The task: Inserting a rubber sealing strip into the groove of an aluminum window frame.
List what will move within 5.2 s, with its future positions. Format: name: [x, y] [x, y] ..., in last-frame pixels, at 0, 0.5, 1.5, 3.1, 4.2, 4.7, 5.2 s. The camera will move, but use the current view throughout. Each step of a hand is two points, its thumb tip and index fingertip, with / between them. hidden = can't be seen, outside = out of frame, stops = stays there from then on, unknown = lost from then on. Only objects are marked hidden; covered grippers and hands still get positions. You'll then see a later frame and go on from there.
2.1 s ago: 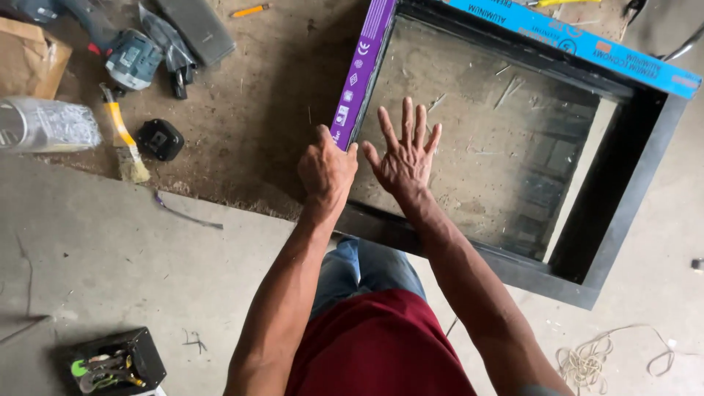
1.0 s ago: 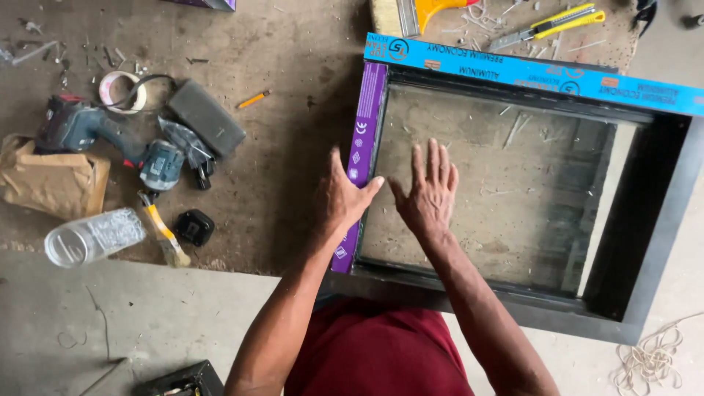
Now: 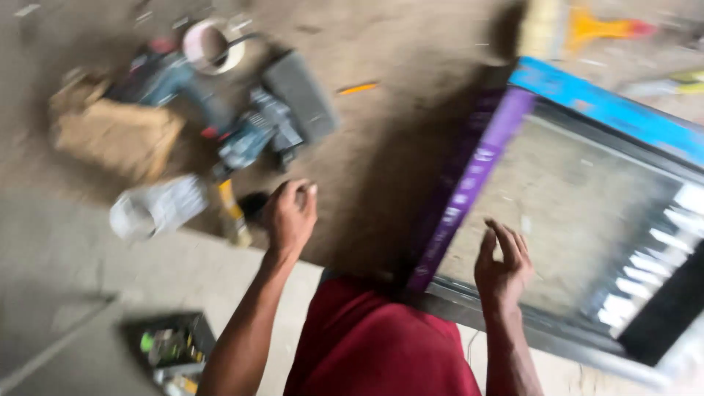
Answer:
aluminum window frame with glass pane: [577, 220] [615, 247] [572, 243] [523, 211] [580, 241] [592, 243] [624, 252]
left hand: [311, 186]/[307, 183] [441, 277]/[417, 232] [467, 232]/[441, 228] [408, 289]/[387, 269] [440, 238]/[427, 234] [442, 237]/[424, 225] [433, 232]/[412, 208]
right hand: [493, 229]/[487, 220] outside outside/[676, 312] outside [696, 326]/[657, 312] outside/[682, 316] [516, 227]/[540, 196]

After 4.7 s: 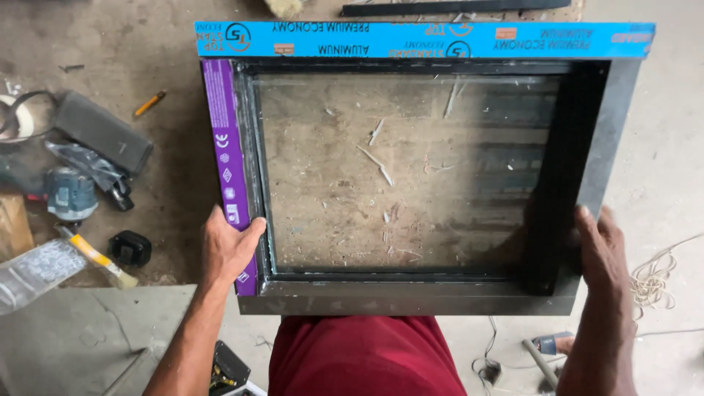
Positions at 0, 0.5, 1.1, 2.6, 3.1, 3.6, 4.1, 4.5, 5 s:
aluminum window frame with glass pane: [416, 171] [428, 170] [427, 168] [407, 186] [411, 183] [441, 172] [429, 175] [424, 181] [423, 185]
left hand: [257, 223]/[244, 216] [256, 220]/[234, 203] [361, 106]/[348, 7] unknown
right hand: [581, 208]/[572, 210] [333, 184]/[339, 143] [323, 207]/[335, 159] [472, 185]/[487, 157] [315, 207]/[318, 159] [300, 203]/[305, 153] [336, 176]/[323, 134] outside outside

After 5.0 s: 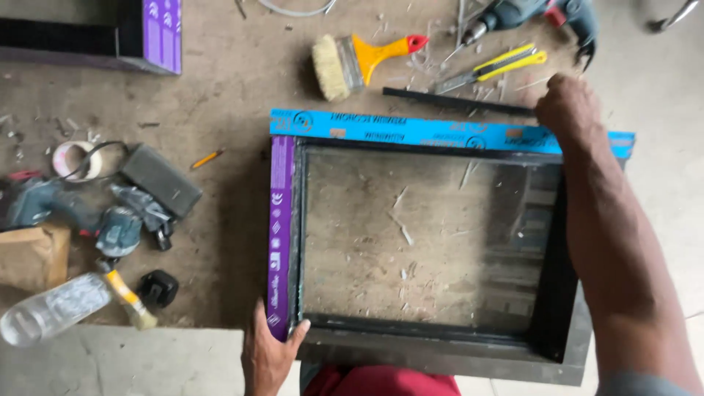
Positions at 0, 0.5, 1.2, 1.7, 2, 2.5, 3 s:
aluminum window frame with glass pane: [435, 242] [434, 241] [413, 277] stops
long black sealing strip: [471, 103] [461, 94] [432, 212] [421, 353] [387, 389] [394, 382] [376, 395]
left hand: [304, 318]/[254, 294] [299, 317]/[259, 300] [431, 224]/[453, 227] [409, 347]/[427, 362] [389, 334]/[403, 341] [393, 331]/[406, 347] [360, 359]/[390, 378]
right hand: [550, 101]/[550, 96] [530, 100]/[519, 96] [439, 297]/[425, 317] outside outside outside outside

